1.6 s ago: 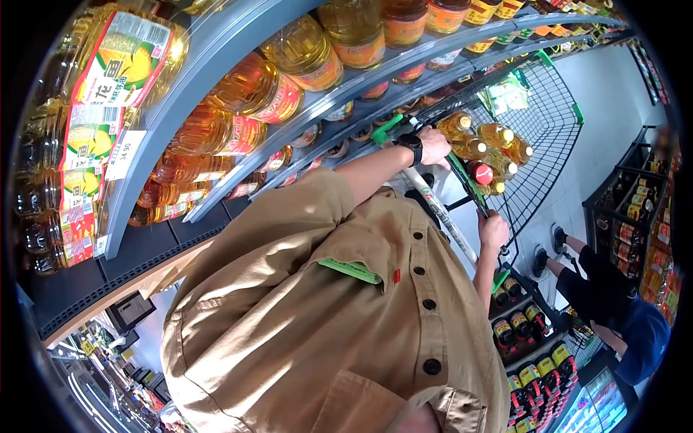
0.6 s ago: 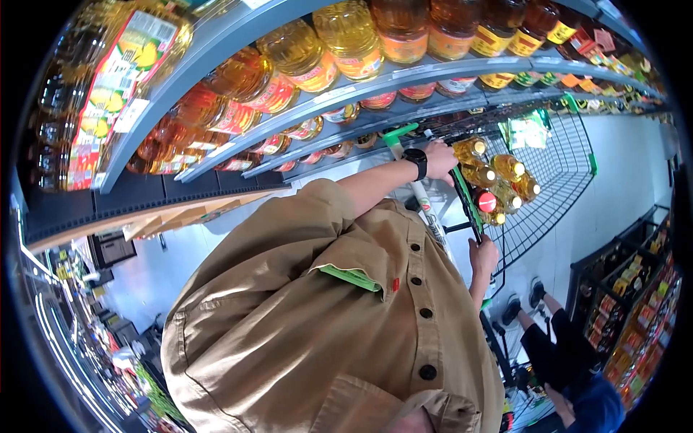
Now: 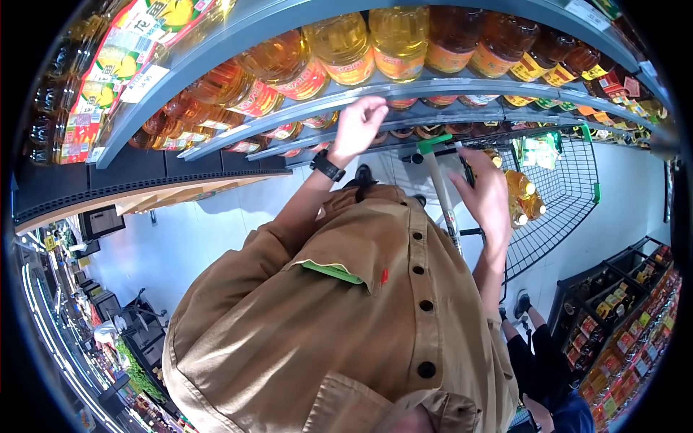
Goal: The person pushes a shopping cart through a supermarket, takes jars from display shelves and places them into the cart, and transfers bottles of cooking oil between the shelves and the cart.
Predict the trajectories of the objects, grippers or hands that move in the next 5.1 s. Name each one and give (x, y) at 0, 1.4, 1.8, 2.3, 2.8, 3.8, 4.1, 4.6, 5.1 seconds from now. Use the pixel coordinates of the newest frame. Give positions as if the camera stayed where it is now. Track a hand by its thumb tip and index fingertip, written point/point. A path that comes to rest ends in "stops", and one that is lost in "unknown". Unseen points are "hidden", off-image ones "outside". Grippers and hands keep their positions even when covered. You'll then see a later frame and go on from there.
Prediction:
yellow oil bottle with orange label and yellow cap: (341, 47) (337, 64) (345, 71) (342, 83) (474, 161) (581, 205) (569, 164) (546, 149) (529, 146)
left hand: (384, 111)/(383, 104) (358, 76)/(321, 54) (340, 95)/(325, 81) (338, 114)/(314, 86) (453, 195)/(482, 144) (551, 218)/(585, 187) (556, 174)/(576, 149) (536, 160)/(540, 139) (506, 172)/(508, 161)
right hand: (454, 175)/(463, 150) (303, 62)/(314, 36) (309, 91)/(312, 68) (297, 133)/(307, 100) (523, 146)/(526, 123) (594, 226)/(599, 183) (573, 165)/(584, 151) (545, 145)/(555, 140) (527, 146)/(544, 144)

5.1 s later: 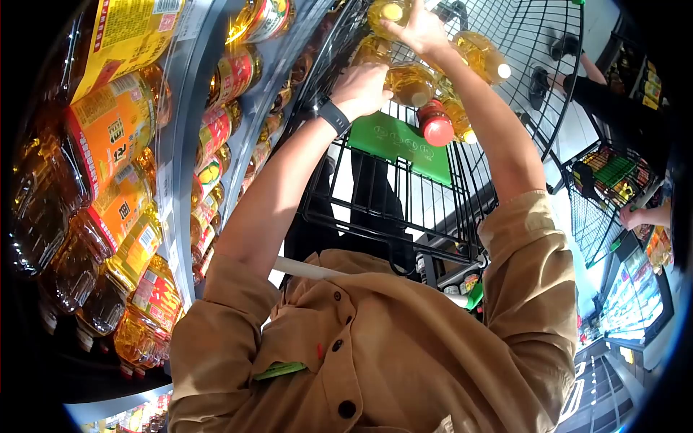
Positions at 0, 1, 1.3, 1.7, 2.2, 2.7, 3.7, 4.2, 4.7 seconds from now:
wire shopping cart with green trim: (428, 124) (438, 122) (420, 132) (397, 158) (432, 144) (498, 78) outside hidden hidden
yellow oil bottle with orange label and yellow cap: (388, 16) outside stops
left hand: (388, 93)/(381, 68) (364, 242)/(347, 202) (358, 252)/(330, 214) (343, 259)/(315, 224) (346, 253)/(318, 215) (405, 194)/(371, 148) (508, 25)/outside outside outside
right hand: (383, 20)/outside (405, 163)/(422, 139) (409, 258)/(417, 242) (395, 266)/(397, 249) (411, 243)/(410, 232) (468, 195)/(465, 189) (544, 69)/(561, 71) (556, 44)/(571, 49) (571, 22)/(581, 33)

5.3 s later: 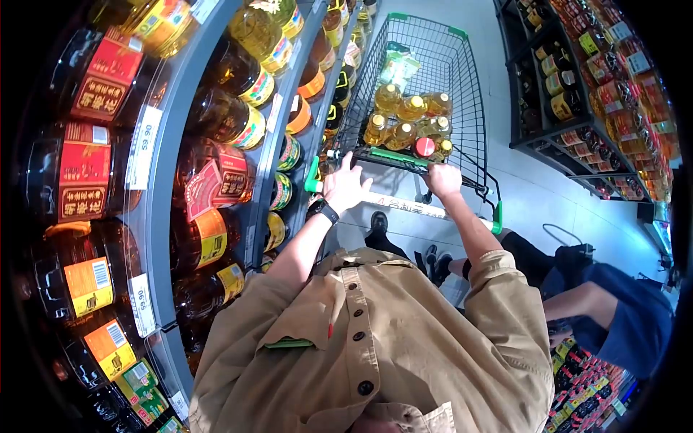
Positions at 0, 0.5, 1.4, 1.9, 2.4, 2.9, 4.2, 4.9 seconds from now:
wire shopping cart with green trim: (414, 114) (426, 92) (422, 44) (415, 30) (424, 23) (434, 18) (445, 14) (441, 13)
left hand: (368, 183)/(356, 172) (382, 149)/(371, 140) (381, 91)/(371, 90) (387, 69)/(375, 68) (394, 58)/(386, 54) (404, 48)/(395, 48) (415, 42)/(407, 45) (413, 41)/(406, 46)
right hand: (425, 175)/(432, 175) (435, 145)/(443, 146) (436, 97)/(439, 96) (436, 82)/(440, 79) (441, 68)/(445, 66) (446, 57)/(452, 57) (454, 53)/(460, 51) (452, 52)/(459, 50)

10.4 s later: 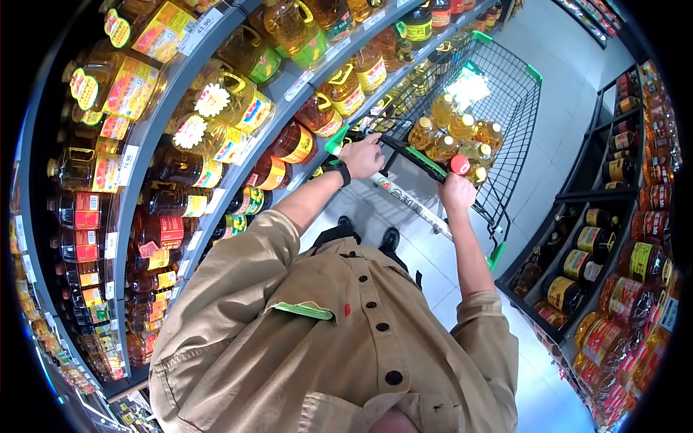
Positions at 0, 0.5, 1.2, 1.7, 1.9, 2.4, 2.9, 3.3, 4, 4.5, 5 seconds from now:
wire shopping cart with green trim: (460, 134) (462, 120) (470, 90) (476, 77) (477, 76) (477, 73) stops
left hand: (382, 159)/(376, 157) (386, 146)/(379, 145) (405, 113)/(398, 112) (427, 101)/(415, 102) (432, 100)/(422, 101) (439, 96)/(430, 97) (442, 93)/(431, 94) stops
right hand: (443, 181)/(450, 184) (446, 170)/(452, 173) (465, 143)/(467, 143) (480, 131)/(482, 131) (482, 128)/(486, 128) (484, 122)/(493, 124) (485, 122)/(494, 121) stops

